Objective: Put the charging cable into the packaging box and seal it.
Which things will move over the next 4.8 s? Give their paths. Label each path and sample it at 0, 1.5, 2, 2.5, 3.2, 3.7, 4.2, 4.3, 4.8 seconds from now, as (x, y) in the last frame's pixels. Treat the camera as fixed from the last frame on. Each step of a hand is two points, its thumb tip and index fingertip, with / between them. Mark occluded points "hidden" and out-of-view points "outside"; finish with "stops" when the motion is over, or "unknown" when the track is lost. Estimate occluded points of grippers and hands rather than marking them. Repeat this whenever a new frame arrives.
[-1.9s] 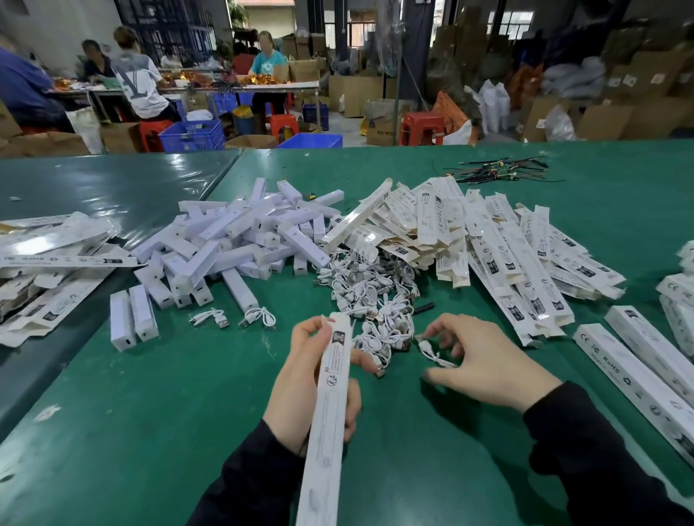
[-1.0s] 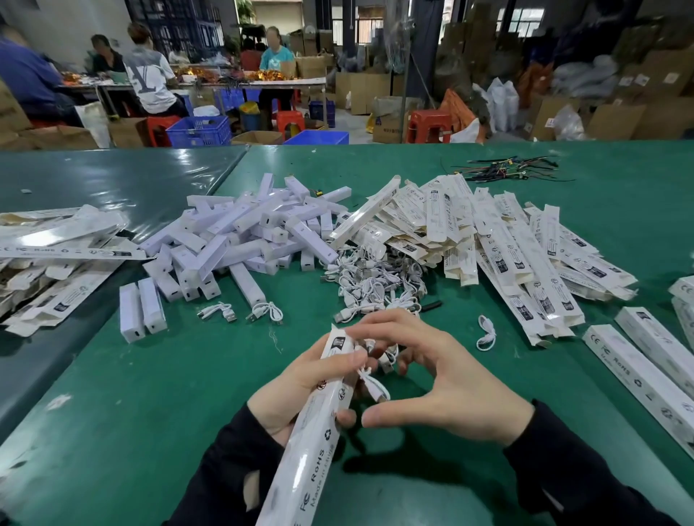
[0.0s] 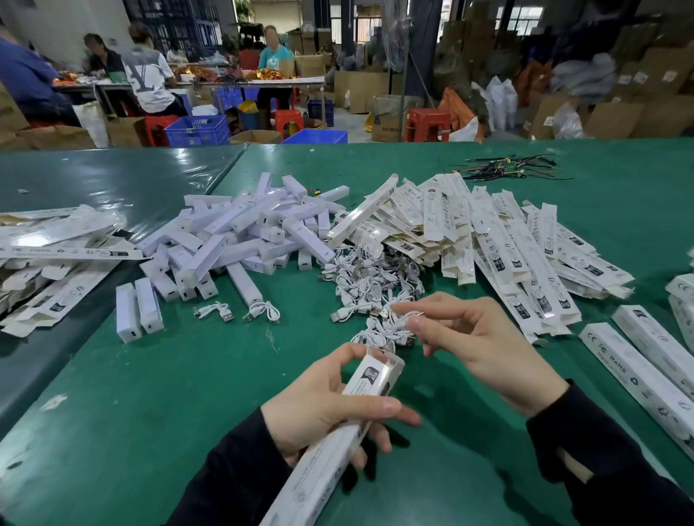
long white packaging box: (329, 447) (334, 439) (344, 431) (350, 431) (372, 426) (370, 428) (363, 428) (363, 433) (369, 434)
coiled white charging cable: (403, 323) (381, 340) hidden hidden hidden hidden hidden hidden hidden
left hand: (398, 412)/(385, 367) (405, 386)/(378, 352) (390, 361)/(375, 323) (384, 351)/(382, 342) (403, 375)/(403, 322) (407, 362)/(389, 340) (398, 362)/(384, 337) (405, 366)/(396, 340) (411, 368)/(404, 359)
right hand: (409, 326)/(391, 314) (382, 337)/(381, 355) (393, 326)/(394, 335) (379, 341)/(381, 316) (383, 337)/(379, 331) (390, 322)/(371, 336) (379, 336)/(369, 323) (378, 347)/(371, 326) (391, 351)/(374, 339)

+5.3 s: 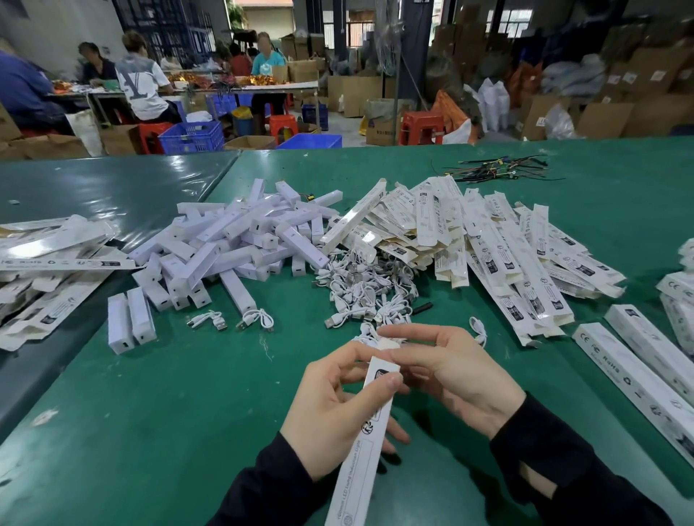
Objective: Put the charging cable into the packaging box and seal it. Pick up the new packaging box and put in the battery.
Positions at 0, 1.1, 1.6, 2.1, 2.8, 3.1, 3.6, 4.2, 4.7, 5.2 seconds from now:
long white packaging box: (362, 445) (344, 439) (334, 415) (622, 401) stops
long white packaging box: (426, 217) (426, 217) (426, 217) (426, 217) (422, 220) (319, 310) (367, 393) (363, 407) (389, 409) (391, 420)
left hand: (401, 376)/(397, 370) (376, 363)/(342, 345) (317, 325)/(321, 326) (312, 330)/(329, 336) (296, 330)/(310, 332) (311, 316)/(297, 301) (402, 395)/(375, 341) (401, 390)/(377, 321) (389, 355)/(380, 305) (389, 379)/(381, 318)
right hand: (378, 360)/(372, 339) (367, 345)/(347, 347) (319, 432)/(311, 361) (632, 454)/(626, 415) (427, 239)/(454, 229) (361, 358)/(347, 326) (382, 336)/(384, 313) (380, 347)/(382, 311) (394, 333)/(389, 320) (372, 348)/(376, 315)

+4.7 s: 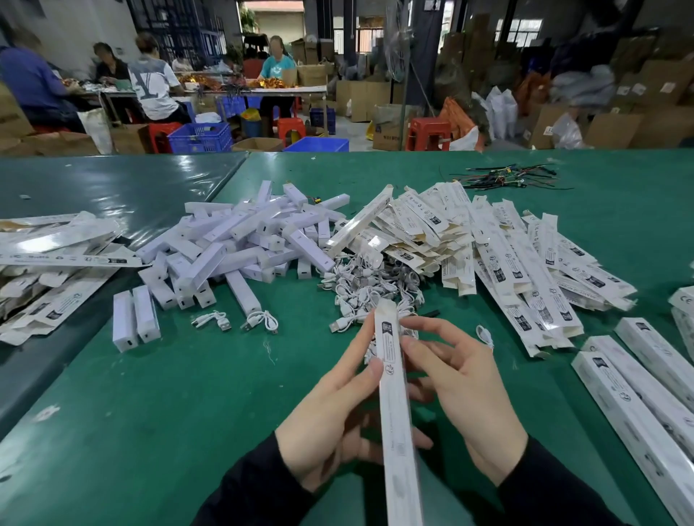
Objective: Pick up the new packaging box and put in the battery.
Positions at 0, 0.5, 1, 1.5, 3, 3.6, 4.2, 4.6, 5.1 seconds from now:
long white packaging box: (396, 418) (398, 429) (405, 441) (411, 445) (305, 388) (209, 214) (237, 274) (255, 304) (277, 383)
white rectangular battery: (243, 294) (243, 294) (243, 294) (243, 294) (243, 294) (243, 294) (243, 294) (279, 367) (311, 415)
white rectangular battery: hidden hidden hidden hidden hidden hidden hidden (290, 319) (279, 331)
bunch of white rectangular batteries: (215, 251) (215, 251) (215, 251) (215, 251) (215, 251) (215, 251) (237, 290) (244, 315) (239, 309)
left hand: (395, 362)/(387, 311) (395, 386)/(388, 324) (409, 414)/(403, 364) (415, 419)/(403, 371) (302, 339)/(304, 331) (233, 219)/(210, 214) (269, 264)/(247, 270) (295, 267)/(283, 286) (268, 281)/(283, 320)
right hand: (401, 340)/(395, 326) (379, 354)/(384, 321) (402, 333)/(386, 336) (399, 350)/(383, 350) (377, 362)/(380, 368) (384, 363)/(379, 362) (389, 354)/(386, 355) (388, 360)/(385, 359) (312, 432)/(316, 386)

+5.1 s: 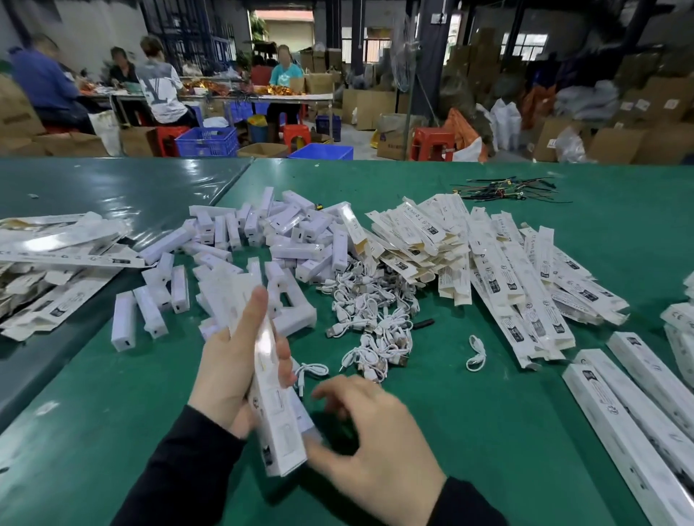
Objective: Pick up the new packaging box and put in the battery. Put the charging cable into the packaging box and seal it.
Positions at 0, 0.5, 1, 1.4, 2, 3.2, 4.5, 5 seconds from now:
long white packaging box: (268, 385) (292, 404) (348, 432) (347, 433) (345, 432) (334, 447) (309, 428) (304, 427)
white rectangular battery: (300, 418) (384, 332) (427, 349) (431, 356) (412, 361) (410, 347) hidden hidden
coiled white charging cable: hidden hidden hidden hidden hidden hidden (370, 374) (367, 354)
left hand: (263, 286)/(277, 324) (313, 332)/(317, 320) (384, 377)/(397, 343) (385, 399)/(387, 350) (383, 397)/(391, 359) (369, 383)/(375, 380) (341, 372)/(324, 350) (339, 373)/(325, 349)
right hand: (300, 434)/(307, 390) (416, 326)/(416, 307) (446, 305)/(422, 302) (433, 312)/(410, 305) (420, 320)/(408, 316) (420, 323)/(415, 318) (363, 376)/(384, 387) (380, 347)/(382, 350)

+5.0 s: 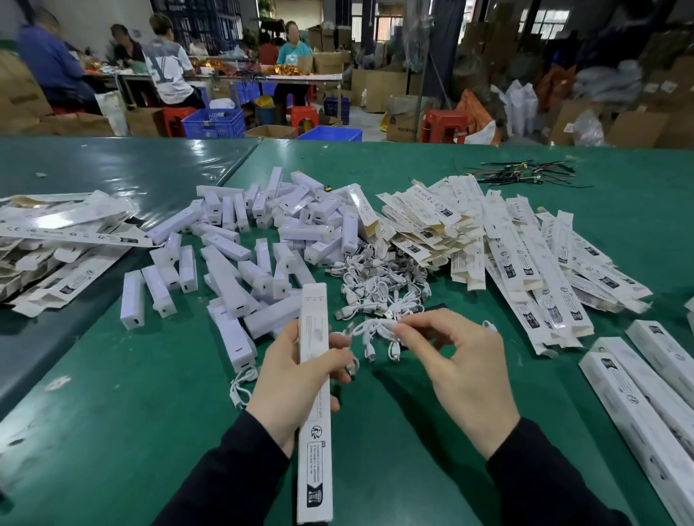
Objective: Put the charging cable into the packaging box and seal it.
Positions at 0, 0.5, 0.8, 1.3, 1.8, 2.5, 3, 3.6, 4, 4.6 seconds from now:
long white packaging box: (314, 407) (312, 422) (314, 421) (317, 421) (333, 434) (341, 442) (343, 436) (346, 434) (340, 427) (340, 426)
coiled white charging cable: (380, 335) (372, 373) (366, 363) (395, 332) (398, 349) hidden hidden hidden hidden hidden
left hand: (350, 354)/(335, 329) (371, 366)/(364, 352) (364, 367)/(353, 349) (388, 373)/(374, 356) (405, 424)/(405, 406) (416, 424)/(401, 383) (404, 410)/(389, 375) (405, 404)/(390, 371) (384, 383)/(372, 349) (390, 379)/(386, 351)
right hand: (393, 328)/(395, 331) (392, 348)/(389, 350) (343, 391)/(362, 336) (399, 337)/(401, 320) (398, 340)/(379, 332) (394, 369)/(382, 371) (391, 359)/(388, 354) (384, 347)/(374, 368) (385, 358)/(373, 364) (381, 345)/(373, 356)

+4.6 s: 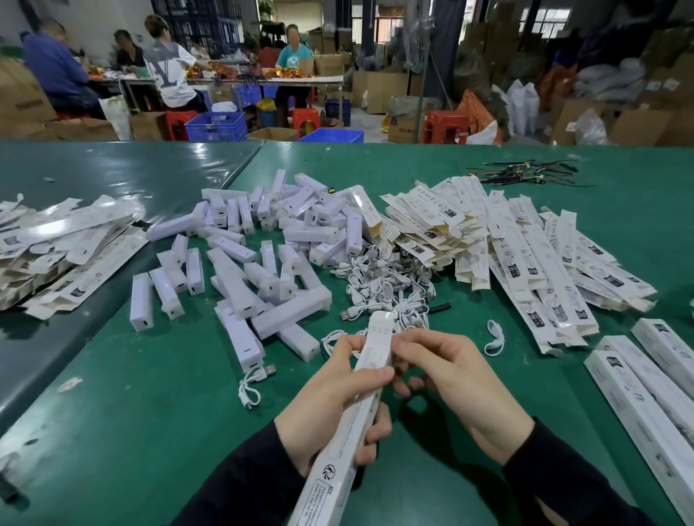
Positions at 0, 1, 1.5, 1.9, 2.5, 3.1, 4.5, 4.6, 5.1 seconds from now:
long white packaging box: (348, 425) (374, 419) (362, 430) (362, 435) (364, 438) (347, 437) (614, 393) stops
white rectangular battery: (292, 312) (292, 312) (292, 312) (292, 312) (292, 312) (292, 312) (292, 312) (292, 312) (327, 291)
left hand: (397, 378)/(392, 351) (389, 361)/(393, 305) (416, 389)/(407, 336) (407, 369)/(403, 360) (401, 368)/(398, 356) (381, 355)/(371, 343) (235, 303)/(229, 290) (229, 303)/(222, 289) (213, 303)/(206, 288)
right hand: (387, 345)/(379, 356) (403, 326)/(378, 317) (396, 341)/(381, 338) (393, 356)/(373, 343) (394, 345)/(372, 342) (388, 341)/(360, 340) (438, 336)/(424, 305) (380, 317)/(353, 290) (333, 311)/(337, 282)

